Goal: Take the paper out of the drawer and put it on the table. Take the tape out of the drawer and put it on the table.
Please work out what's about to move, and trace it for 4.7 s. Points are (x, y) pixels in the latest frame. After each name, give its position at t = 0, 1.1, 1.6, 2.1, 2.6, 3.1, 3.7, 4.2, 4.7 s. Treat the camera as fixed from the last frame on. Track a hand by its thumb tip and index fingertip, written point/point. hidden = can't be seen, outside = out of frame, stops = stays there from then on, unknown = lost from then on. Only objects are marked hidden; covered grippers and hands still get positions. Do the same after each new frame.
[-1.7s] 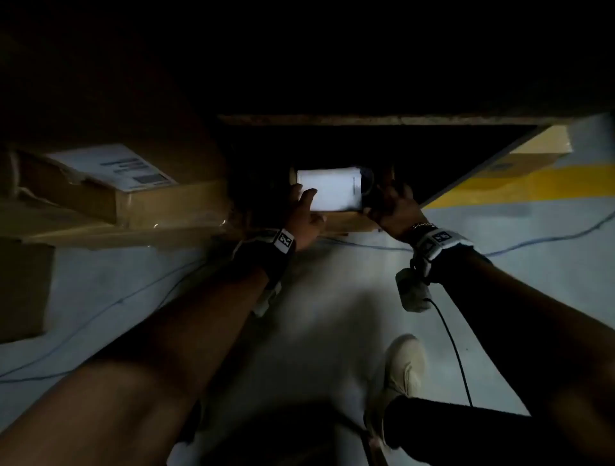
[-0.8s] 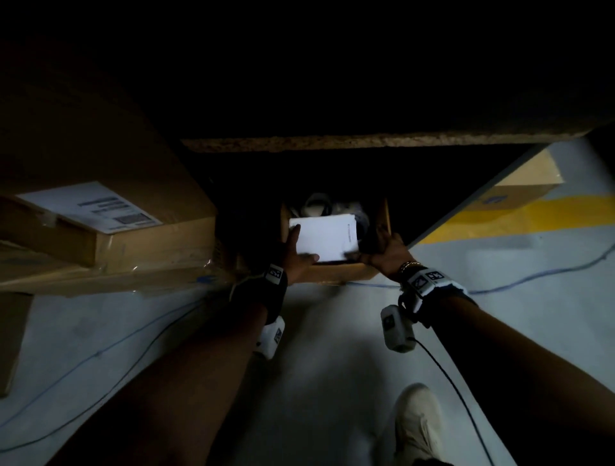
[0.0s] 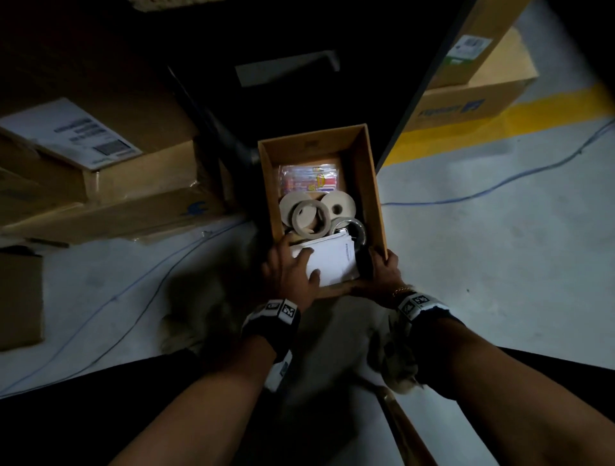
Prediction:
stack of white paper slips: (327, 259) (336, 256) (312, 185) hidden hidden hidden hidden hidden hidden
left hand: (318, 275)/(313, 255) (319, 265)/(329, 260) (287, 216)/(311, 195) unknown
right hand: (344, 288)/(370, 248) (345, 288)/(368, 245) (346, 209)/(358, 189) unknown

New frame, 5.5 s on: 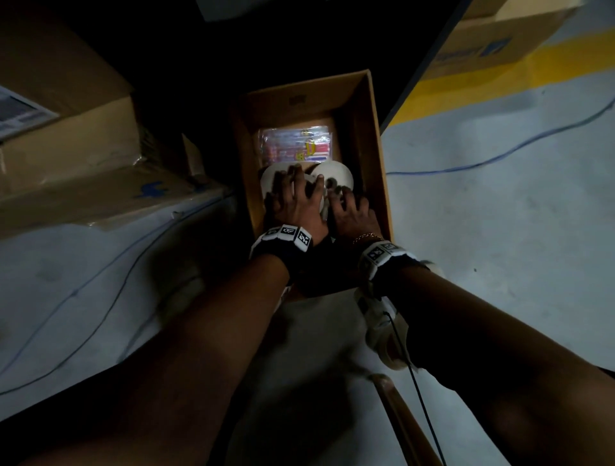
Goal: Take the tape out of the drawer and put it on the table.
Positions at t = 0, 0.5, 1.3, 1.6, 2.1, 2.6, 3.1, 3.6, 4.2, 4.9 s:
clear tape roll, pale cream: (303, 252) (303, 252) (303, 252) (303, 252) (303, 252) (303, 252) (303, 252) (299, 244) (287, 132) hidden
left hand: (327, 219)/(320, 174) (318, 216)/(307, 161) unknown

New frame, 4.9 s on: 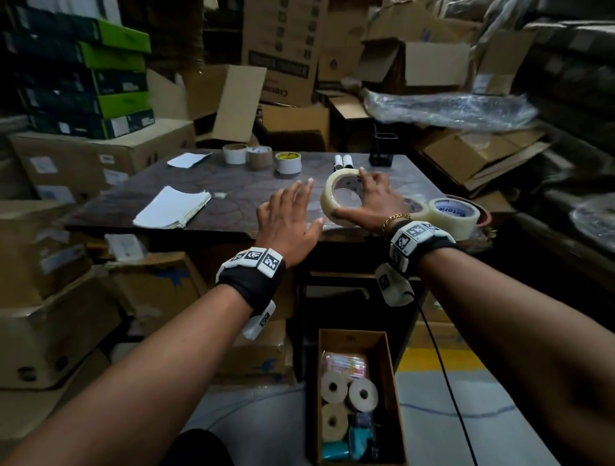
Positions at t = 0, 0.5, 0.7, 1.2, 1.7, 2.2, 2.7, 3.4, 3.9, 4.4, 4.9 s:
clear tape roll, pale cream: (345, 197) (344, 210) stops
white label roll: (333, 387) (333, 387) (333, 387) (333, 387) (333, 387) (335, 381) (336, 383) (335, 381) (347, 375) (344, 343) (278, 239)
white label roll: (362, 395) (362, 395) (362, 395) (362, 395) (360, 387) (358, 389) (362, 389) (373, 395) (376, 387) (387, 357) (329, 245)
left hand: (320, 218)/(308, 178) (326, 239)/(315, 202) (337, 269)/(331, 240) (337, 386)/(334, 361) (346, 405)/(346, 382) (350, 402)/(342, 373) (351, 398)/(340, 371) (346, 389)/(342, 370) (363, 388)/(350, 360) (356, 370)/(347, 320) (290, 269)/(272, 206)
right hand: (333, 211)/(363, 169) (330, 210)/(359, 177) (357, 236)/(367, 219) (368, 387)/(379, 373) (351, 403)/(360, 376) (349, 400)/(359, 376) (356, 403)/(365, 371) (367, 414)/(377, 376) (368, 406)/(381, 367) (376, 380)/(390, 333) (321, 274)/(346, 211)

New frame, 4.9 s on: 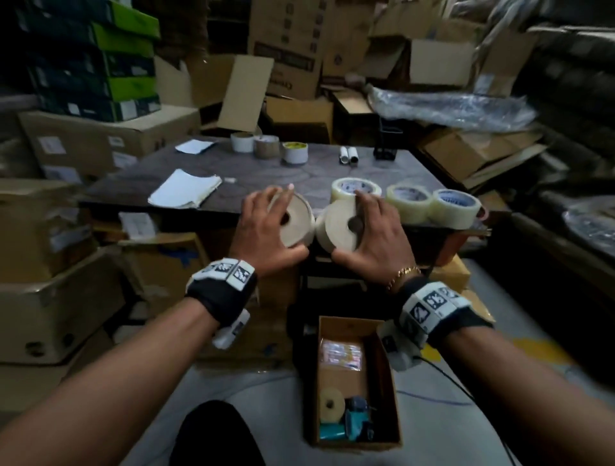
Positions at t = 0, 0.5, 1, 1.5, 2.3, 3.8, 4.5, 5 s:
white label roll: (292, 220) (267, 158) (269, 185) (271, 185) hidden hidden hidden hidden
white label roll: (342, 226) (310, 167) (307, 188) (308, 187) hidden hidden hidden hidden
plastic pack of colored pens: (341, 355) (341, 355) (341, 355) (341, 355) (341, 355) (345, 346) (345, 358) (354, 353)
left hand: (304, 247)/(288, 187) (285, 166)/(271, 134) (286, 181)/(264, 153) (291, 185)/(254, 149) (340, 353)/(338, 336) (331, 362)/(336, 343) (329, 364)/(335, 345) (345, 357)/(340, 340)
right hand: (335, 252)/(359, 194) (306, 175)/(320, 138) (298, 188)/(313, 161) (301, 195)/(315, 164) (370, 356)/(368, 353) (342, 352)/(344, 346) (342, 360)/(344, 350) (351, 356)/(349, 343)

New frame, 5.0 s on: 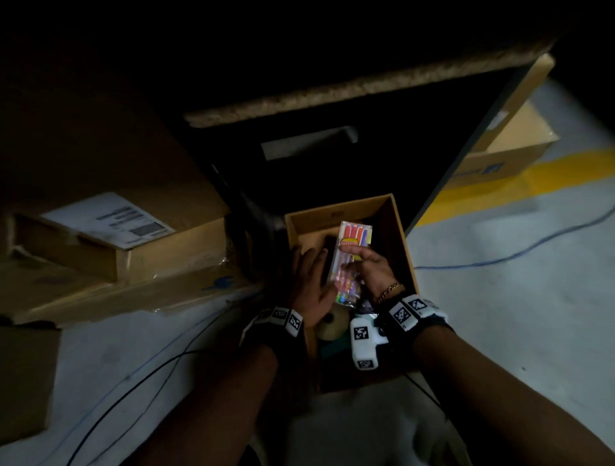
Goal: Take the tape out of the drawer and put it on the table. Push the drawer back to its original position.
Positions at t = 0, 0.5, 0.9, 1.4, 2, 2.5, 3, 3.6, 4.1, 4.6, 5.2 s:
open brown cardboard drawer box: (354, 290) (354, 290) (354, 290) (354, 290) (354, 290) (354, 290) (354, 290) (353, 280) (338, 231) (342, 219) (341, 225)
plastic pack of colored pens: (350, 262) (324, 255) hidden hidden outside outside stops
left hand: (336, 281)/(324, 249) (329, 318)/(277, 232) unknown
right hand: (346, 269)/(340, 248) (316, 290)/(305, 251) unknown

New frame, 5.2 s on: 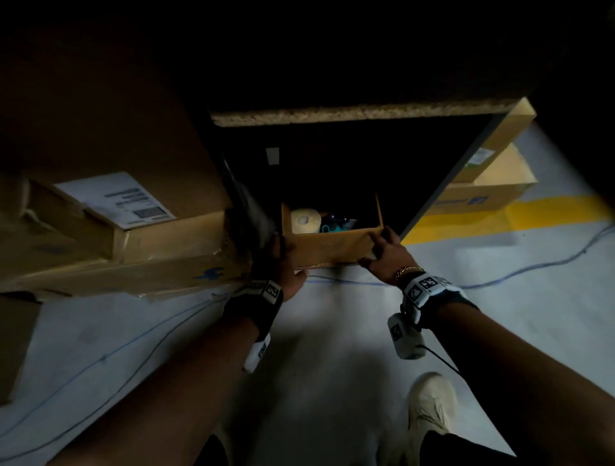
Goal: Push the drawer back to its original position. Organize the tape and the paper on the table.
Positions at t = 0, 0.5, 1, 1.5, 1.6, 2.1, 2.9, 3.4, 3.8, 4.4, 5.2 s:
left hand: (308, 271)/(292, 240) (310, 276)/(287, 213) unknown
right hand: (357, 260)/(371, 229) (379, 274)/(398, 217) unknown

